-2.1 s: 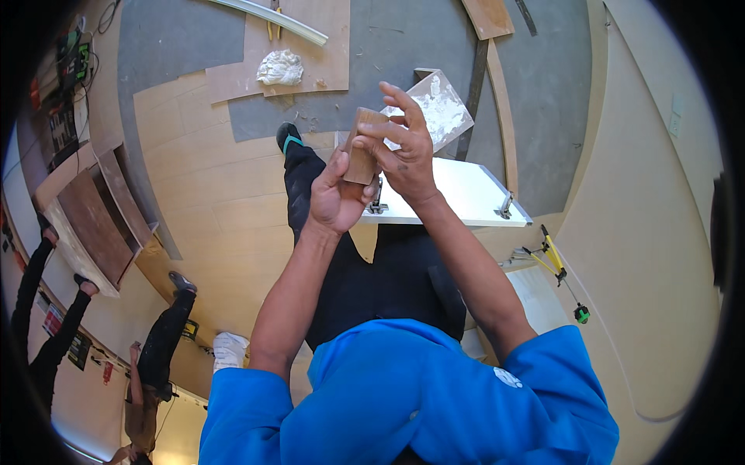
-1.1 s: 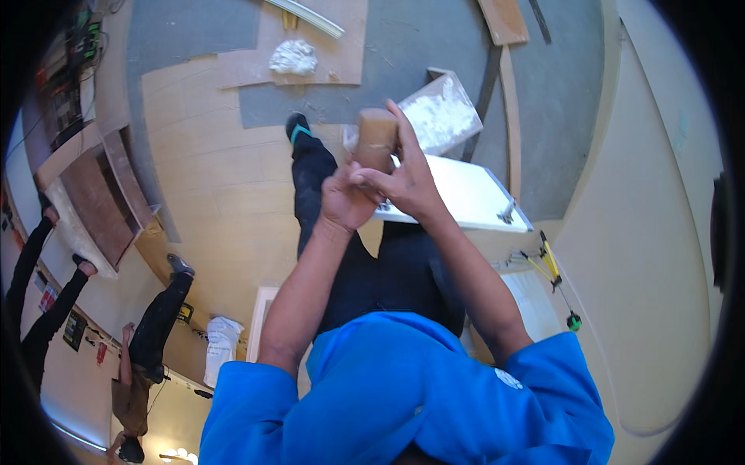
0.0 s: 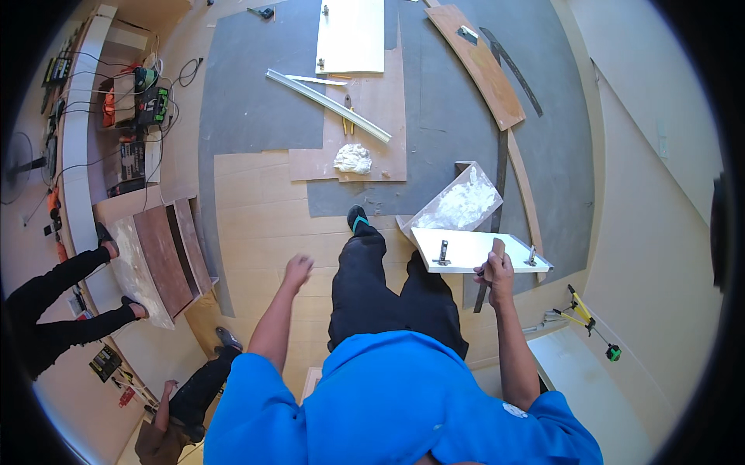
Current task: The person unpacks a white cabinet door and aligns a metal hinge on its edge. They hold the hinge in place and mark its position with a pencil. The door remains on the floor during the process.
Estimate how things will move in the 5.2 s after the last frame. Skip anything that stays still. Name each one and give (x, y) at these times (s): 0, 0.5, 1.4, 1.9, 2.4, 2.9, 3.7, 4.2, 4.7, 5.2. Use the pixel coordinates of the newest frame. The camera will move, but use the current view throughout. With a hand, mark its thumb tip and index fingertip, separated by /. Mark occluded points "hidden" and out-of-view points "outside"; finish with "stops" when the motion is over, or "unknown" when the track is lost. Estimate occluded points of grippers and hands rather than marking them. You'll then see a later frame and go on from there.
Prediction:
small wooden hand plane: (496, 253) (487, 242) (385, 254) (397, 318) hidden hidden hidden hidden (493, 389) hidden
yellow pencil: (335, 77) (335, 77) (354, 75) (342, 109) hidden hidden hidden hidden hidden hidden
left hand: (316, 262)/(315, 262) (313, 173)/(305, 167) (351, 85)/(352, 81) (345, 113)/(343, 114) (310, 383)/(313, 387) (348, 373)/(349, 373) (326, 370)/(326, 369) (404, 341)/(394, 335) (412, 342)/(402, 347) (365, 306)/(348, 300)
right hand: (489, 253)/(489, 252) (473, 242)/(486, 238) (368, 255)/(389, 251) (388, 323)/(394, 319) (437, 389)/(426, 385) (459, 389)/(449, 383) (470, 410)/(461, 404) (487, 397)/(483, 388) (490, 391)/(488, 381) (508, 325)/(505, 312)

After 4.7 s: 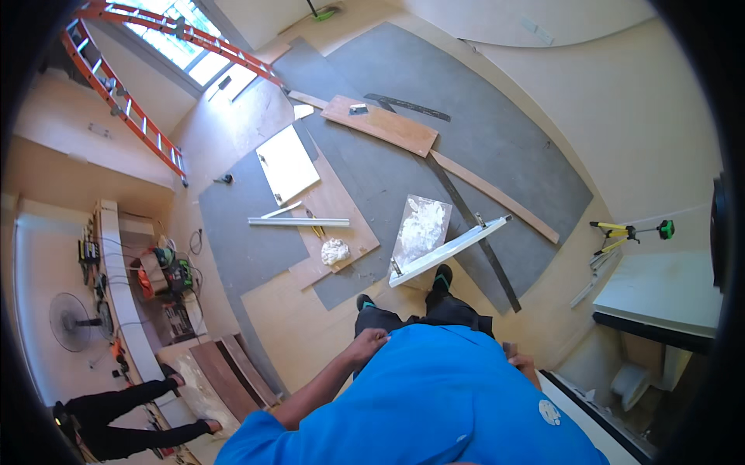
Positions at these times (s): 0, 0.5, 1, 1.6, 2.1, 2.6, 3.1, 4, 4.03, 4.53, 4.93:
small wooden hand plane: (510, 351) hidden hidden hidden hidden (511, 284) (412, 172) (407, 222) (408, 223) (402, 218) (414, 205)
yellow pencil: hidden hidden hidden hidden hidden hidden (367, 246) (360, 231) (365, 233) (358, 217) (330, 214)
left hand: (390, 341)/(386, 350) (340, 329)/(339, 336) (354, 335)/(349, 343) (422, 279)/(417, 280) (424, 310)/(424, 310) (406, 267)/(410, 255) (370, 249)/(368, 234) (394, 231)/(388, 225) (397, 232)/(390, 226) (393, 222)/(389, 218) (345, 208)/(352, 201)
right hand: (506, 354)/(501, 348) (460, 282)/(456, 276) (449, 264)/(445, 259) (456, 271)/(456, 265) (454, 288)/(455, 282) (499, 283)/(499, 276) (416, 209)/(400, 172) (425, 251)/(392, 215) (425, 250)/(393, 215) (423, 244)/(388, 211) (423, 200)/(393, 201)

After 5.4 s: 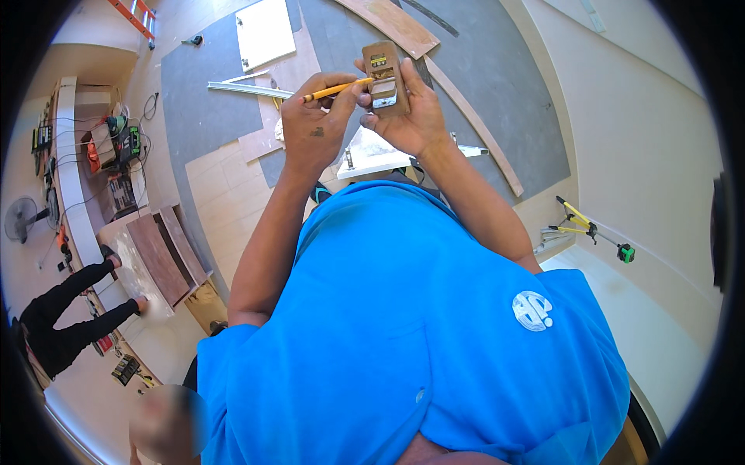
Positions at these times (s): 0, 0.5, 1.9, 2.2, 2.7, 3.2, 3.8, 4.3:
small wooden hand plane: (384, 79) (381, 85) (374, 84) (369, 84) (364, 86) (364, 88) (362, 88) (363, 81)
yellow pencil: (338, 88) (345, 88) (356, 100) (342, 95) (346, 103) (344, 99) (339, 101) (326, 93)
left hand: (359, 90)/(358, 77) (366, 91)/(365, 80) (373, 95)/(375, 82) (361, 93)/(359, 83) (360, 92)/(363, 84) (363, 96)/(367, 86) (361, 96)/(364, 87) (348, 87)/(349, 79)
right hand: (413, 59)/(362, 63) (408, 66)/(359, 66) (398, 63)/(354, 65) (389, 64)/(349, 67) (385, 64)/(344, 69) (386, 67)/(345, 71) (380, 67)/(342, 74) (384, 59)/(343, 62)

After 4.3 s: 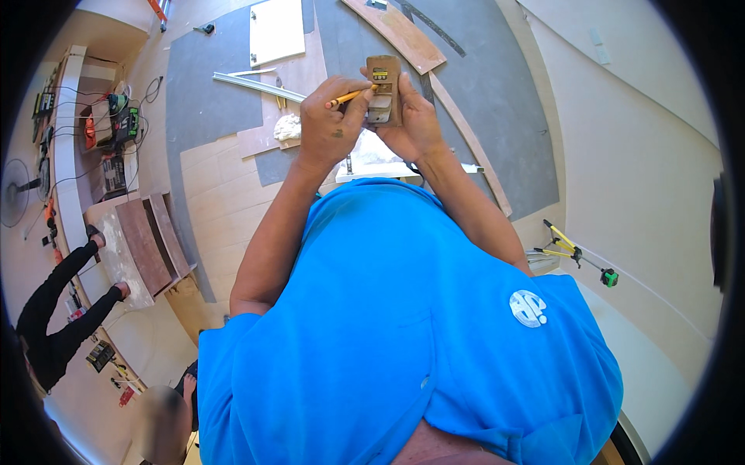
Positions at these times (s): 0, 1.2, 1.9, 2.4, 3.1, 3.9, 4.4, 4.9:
small wooden hand plane: (384, 91) (391, 87) (390, 86) (384, 78) (381, 24) (401, 46) (404, 60) (404, 52)
yellow pencil: (349, 96) (361, 94) (340, 84) (355, 80) (284, 72) (388, 62) (389, 88) (385, 70)
left hand: (372, 94)/(373, 86) (381, 94)/(384, 85) (358, 82)/(362, 74) (373, 78)/(375, 70) (302, 63)/(301, 57) (402, 61)/(401, 51) (399, 86)/(402, 76) (393, 72)/(396, 61)
right hand: (407, 72)/(367, 69) (423, 75)/(385, 60) (420, 74)/(380, 61) (413, 64)/(375, 52) (387, 30)/(389, 2) (426, 36)/(390, 27) (431, 51)/(394, 39) (431, 43)/(394, 32)

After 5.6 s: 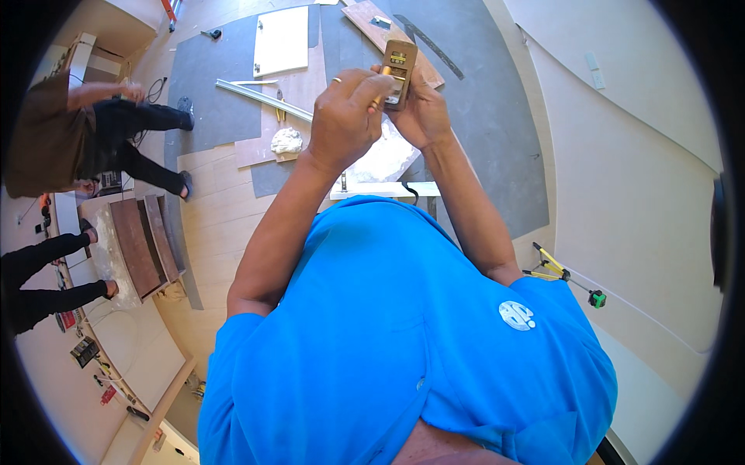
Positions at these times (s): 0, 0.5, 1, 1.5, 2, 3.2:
small wooden hand plane: (397, 74) (389, 77) (388, 68) (386, 60) (376, 51) (346, 61)
yellow pencil: (380, 88) (358, 86) (345, 74) (343, 68) (341, 60) (323, 62)
left hand: (384, 94)/(389, 82) (374, 87)/(374, 79) (356, 72)/(357, 67) (358, 66)/(356, 60) (357, 59)/(355, 52) (346, 74)/(326, 51)
right hand: (421, 67)/(386, 56) (416, 69)/(385, 61) (421, 61)/(385, 45) (414, 56)/(380, 37) (402, 46)/(370, 31) (334, 79)/(354, 30)

